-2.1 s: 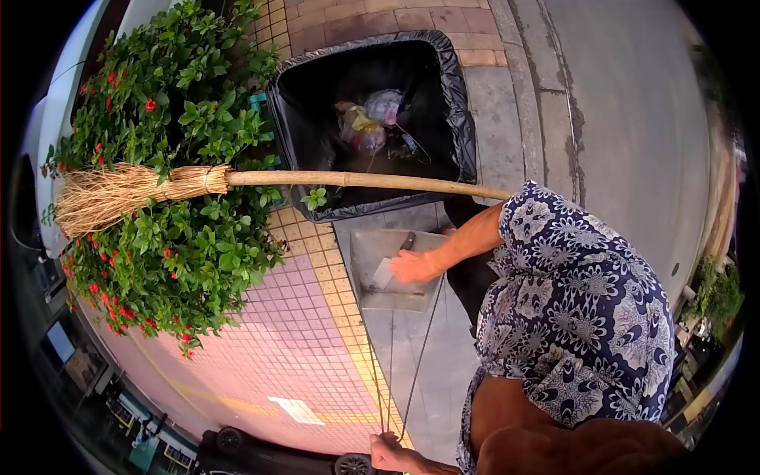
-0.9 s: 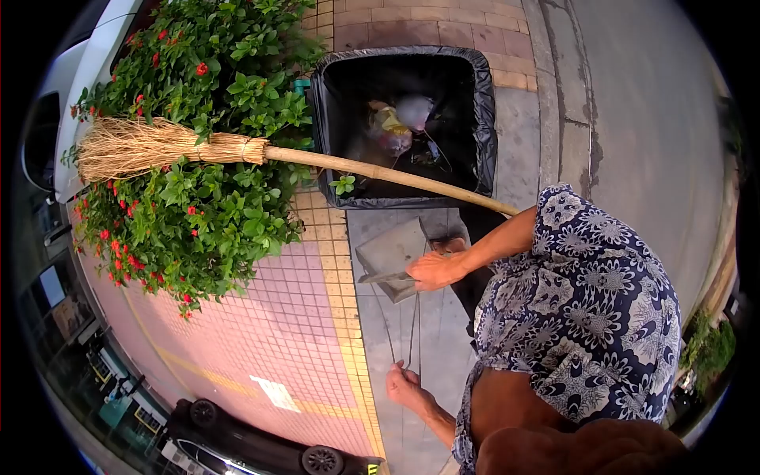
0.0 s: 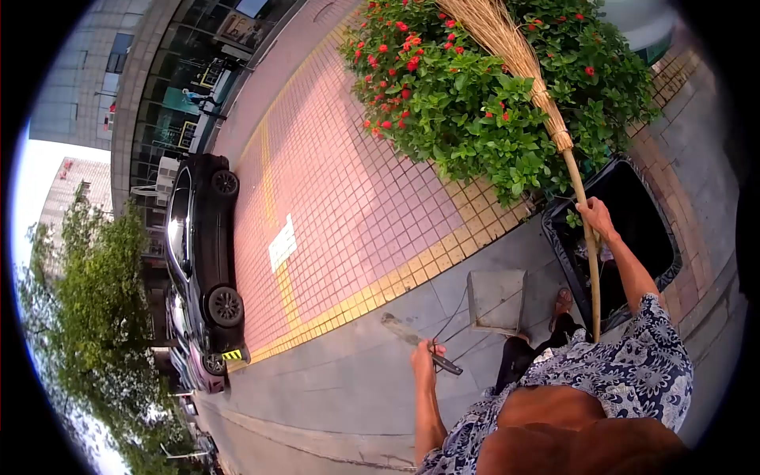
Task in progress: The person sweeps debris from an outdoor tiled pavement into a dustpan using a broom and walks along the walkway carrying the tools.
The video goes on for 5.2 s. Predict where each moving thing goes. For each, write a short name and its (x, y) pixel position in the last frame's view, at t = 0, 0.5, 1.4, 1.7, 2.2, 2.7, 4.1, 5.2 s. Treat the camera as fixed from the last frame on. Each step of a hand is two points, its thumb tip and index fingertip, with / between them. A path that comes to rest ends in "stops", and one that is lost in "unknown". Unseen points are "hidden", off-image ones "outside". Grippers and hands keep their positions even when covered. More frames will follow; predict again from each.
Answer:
straw broom with bamboo handle: (546, 107) (543, 111) (369, 174) (325, 179) (305, 185) (276, 167) (261, 141) (240, 139)
gray metal dustpan with wire handle: (496, 302) (438, 361) (366, 342) (336, 316) (297, 274) (270, 232) (239, 184) (233, 170)
flat metal scraper blade with dark handle: (411, 337) (386, 373) (333, 368) (305, 344) (271, 302) (256, 255) (228, 198) (223, 182)
left hand: (426, 341)/(436, 341) (396, 373)/(408, 368) (344, 371)/(344, 372) (315, 343)/(316, 346) (279, 297)/(280, 300) (254, 255)/(256, 256) (233, 194)/(232, 195) (226, 178)/(226, 179)
right hand: (578, 205)/(586, 205) (564, 208)/(573, 220) (375, 220)/(378, 220) (333, 203)/(336, 202) (313, 189)/(316, 189) (279, 170)/(283, 171) (262, 144)/(264, 143) (239, 139)/(240, 139)

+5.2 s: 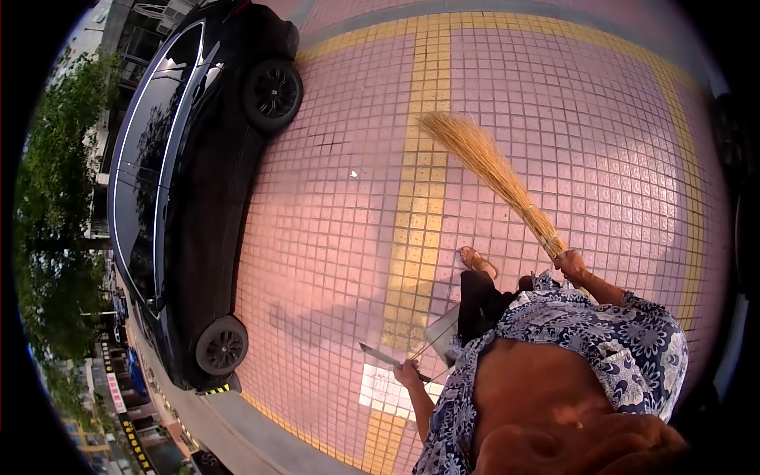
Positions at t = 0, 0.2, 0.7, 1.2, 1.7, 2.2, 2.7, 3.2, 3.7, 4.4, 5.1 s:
straw broom with bamboo handle: (530, 216) (503, 174) (429, 84) (383, 63) (395, 94) (407, 147) (405, 138) (398, 57) outside outside outside
gray metal dustpan with wire handle: (445, 335) (412, 291) (340, 190) (334, 166) (332, 169) (328, 175) (321, 171) (326, 122) (321, 47) outside outside
flat metal scraper blade with dark handle: (386, 359) (360, 313) (298, 226) (295, 189) (314, 180) (312, 184) (308, 184) (292, 129) (286, 55) outside outside
left hand: (409, 359)/(406, 360) (383, 317)/(378, 319) (315, 231)/(310, 234) (304, 193)/(301, 196) (317, 187)/(316, 187) (315, 192)/(314, 191) (312, 193)/(310, 193) (300, 135)/(298, 136) (295, 57)/(291, 59) outside outside
right hand: (556, 262)/(559, 266) (531, 224)/(536, 227) (452, 109)/(458, 114) (399, 76)/(403, 78) (412, 103)/(415, 102) (429, 129)/(433, 128) (426, 134)/(431, 133) (410, 79)/(414, 82) (408, 15)/(409, 16) outside outside

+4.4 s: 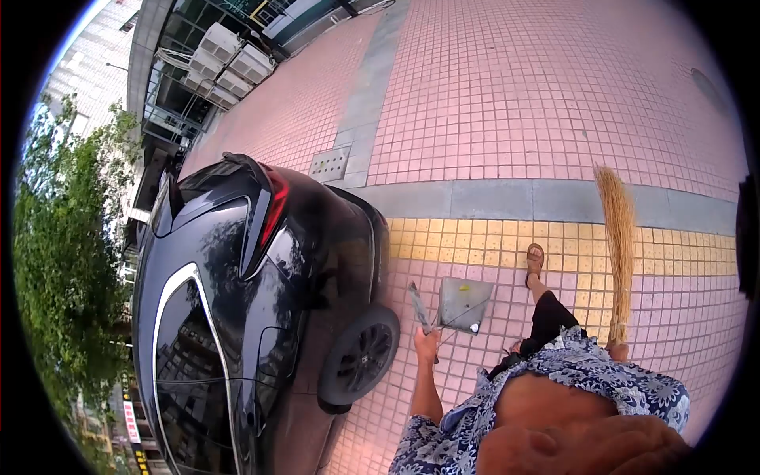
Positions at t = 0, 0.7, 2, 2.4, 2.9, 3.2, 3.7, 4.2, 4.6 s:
straw broom with bamboo handle: (621, 291) (552, 99) (456, 23) (430, 22) (407, 17) (392, 9) outside stops
gray metal dustpan with wire handle: (464, 305) (444, 165) (372, 63) (353, 62) (338, 49) (332, 40) (331, 33) (326, 27) (327, 22)
flat metal scraper blade with dark handle: (420, 311) (394, 166) (341, 70) (332, 66) (319, 55) (313, 44) (310, 37) (313, 30) (311, 26)
left hand: (437, 329)/(432, 329) (411, 175)/(405, 177) (350, 70)/(348, 70) (338, 65)/(337, 66) (324, 55)/(322, 55) (318, 44)/(316, 45) (314, 37)/(312, 37) (316, 30)/(315, 30) (315, 26)/(314, 26)
right hand: (609, 343)/(609, 347) (554, 126)/(559, 128) (452, 32)/(452, 32) (424, 30)/(424, 30) (402, 25)/(402, 24) (387, 16)/(387, 16) (362, 3)/(363, 3) stops

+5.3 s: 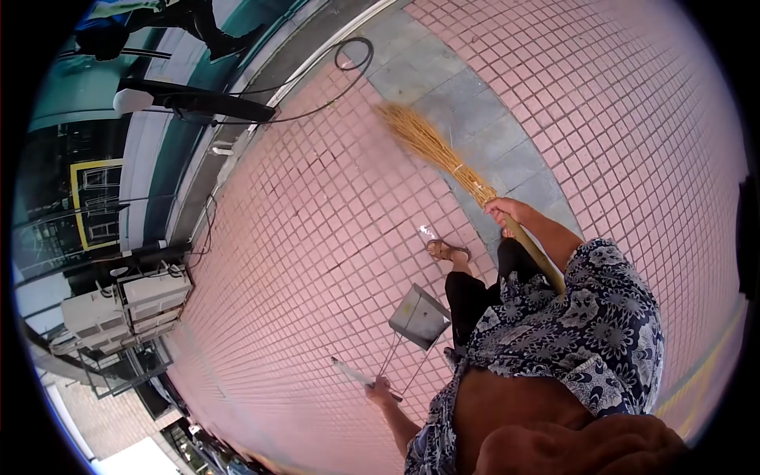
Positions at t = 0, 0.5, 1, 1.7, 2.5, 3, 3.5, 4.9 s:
straw broom with bamboo handle: (463, 175) (385, 139) (337, 143) (319, 128) (328, 164) (320, 174) (344, 208) (357, 202)
gray metal dustpan with wire handle: (420, 316) (347, 286) (298, 245) (289, 229) (290, 232) (287, 231) (287, 237) (293, 248)
flat metal scraper blade with dark handle: (355, 374) (310, 324) (268, 288) (278, 249) (282, 245) (280, 245) (280, 244) (291, 262)
left hand: (381, 378)/(377, 384) (328, 328)/(326, 332) (280, 294)/(278, 299) (283, 261)/(280, 262) (286, 256)/(284, 256) (282, 258)/(280, 257) (281, 256)/(280, 255) (294, 274)/(291, 273)
right hand: (489, 214)/(500, 212) (407, 170)/(414, 169) (357, 166)/(360, 164) (339, 147)/(342, 144) (339, 183)/(342, 179) (334, 190)/(335, 186) (350, 199)/(355, 195) (364, 195)/(368, 190)

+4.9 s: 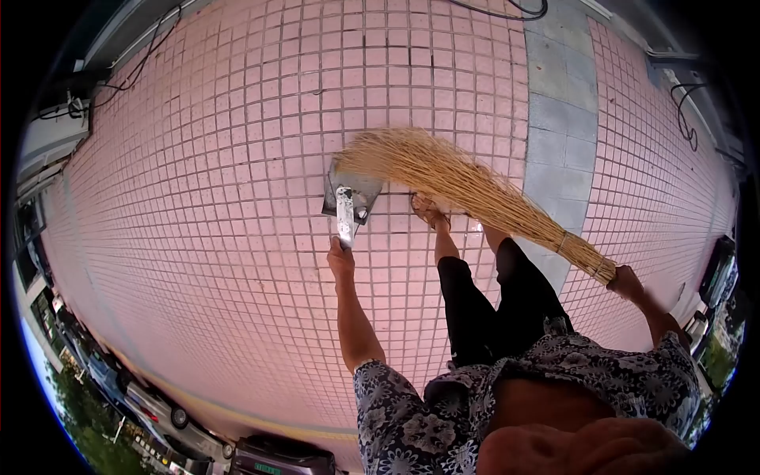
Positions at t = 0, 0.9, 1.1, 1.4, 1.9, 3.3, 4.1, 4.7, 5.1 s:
straw broom with bamboo handle: (552, 235) (514, 223) (539, 228) (530, 223) (462, 131) (114, 81) (109, 55) (103, 84) (97, 78)
gray metal dustpan with wire handle: (356, 192) (339, 242) (335, 233) (336, 236) (323, 282) (122, 240) (87, 201) (85, 170) (82, 151)
flat metal scraper blade with dark handle: (344, 217) (322, 248) (330, 246) (313, 258) (284, 308) (119, 281) (69, 249) (70, 202) (75, 179)
left hand: (345, 244)/(341, 243) (334, 266)/(329, 269) (341, 269)/(335, 271) (329, 282)/(323, 281) (310, 320)/(307, 319) (126, 276)/(127, 278) (73, 246)/(73, 250) (73, 202)/(73, 205) (76, 182)/(76, 186)
right hand: (607, 284)/(609, 277) (595, 246)/(603, 241) (616, 271)/(621, 266) (595, 294)/(598, 290) (526, 217)/(531, 213) (123, 112)/(125, 108) (110, 74)/(109, 72) (94, 98)/(96, 97) (93, 88)/(96, 86)

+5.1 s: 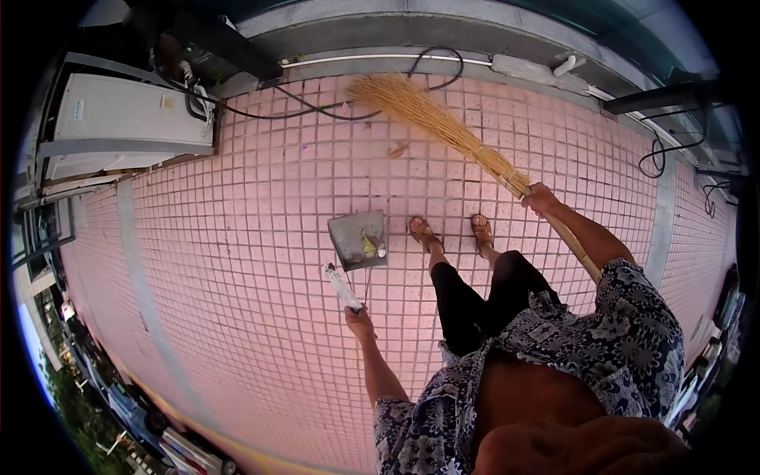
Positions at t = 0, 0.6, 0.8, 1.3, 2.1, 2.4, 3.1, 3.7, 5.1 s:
straw broom with bamboo handle: (487, 158) (515, 210) (527, 222) (500, 225) (504, 201) (476, 194) (469, 215) (397, 200) (501, 249)
gray metal dustpan with wire handle: (359, 240) (352, 236) (355, 236) (359, 235) (353, 252) (351, 262) (343, 275) (351, 291) (397, 310)
flat metal scraper blade with dark handle: (343, 289) (336, 246) (341, 242) (346, 248) (339, 275) (330, 284) (343, 299) (344, 315) (391, 323)
left hand: (361, 302)/(357, 307) (345, 263)/(342, 266) (348, 261)/(345, 261) (352, 266)/(348, 267) (348, 291)/(347, 291) (342, 297)/(340, 298) (352, 313)/(351, 313) (356, 325)/(355, 325) (403, 332)/(400, 332)
right hand: (524, 204)/(528, 204) (572, 250)/(575, 249) (573, 272)/(577, 271) (541, 271)/(546, 271) (547, 250)/(552, 249) (517, 234)/(522, 233) (523, 240)/(528, 237) (445, 212)/(449, 208) (551, 258)/(554, 254)

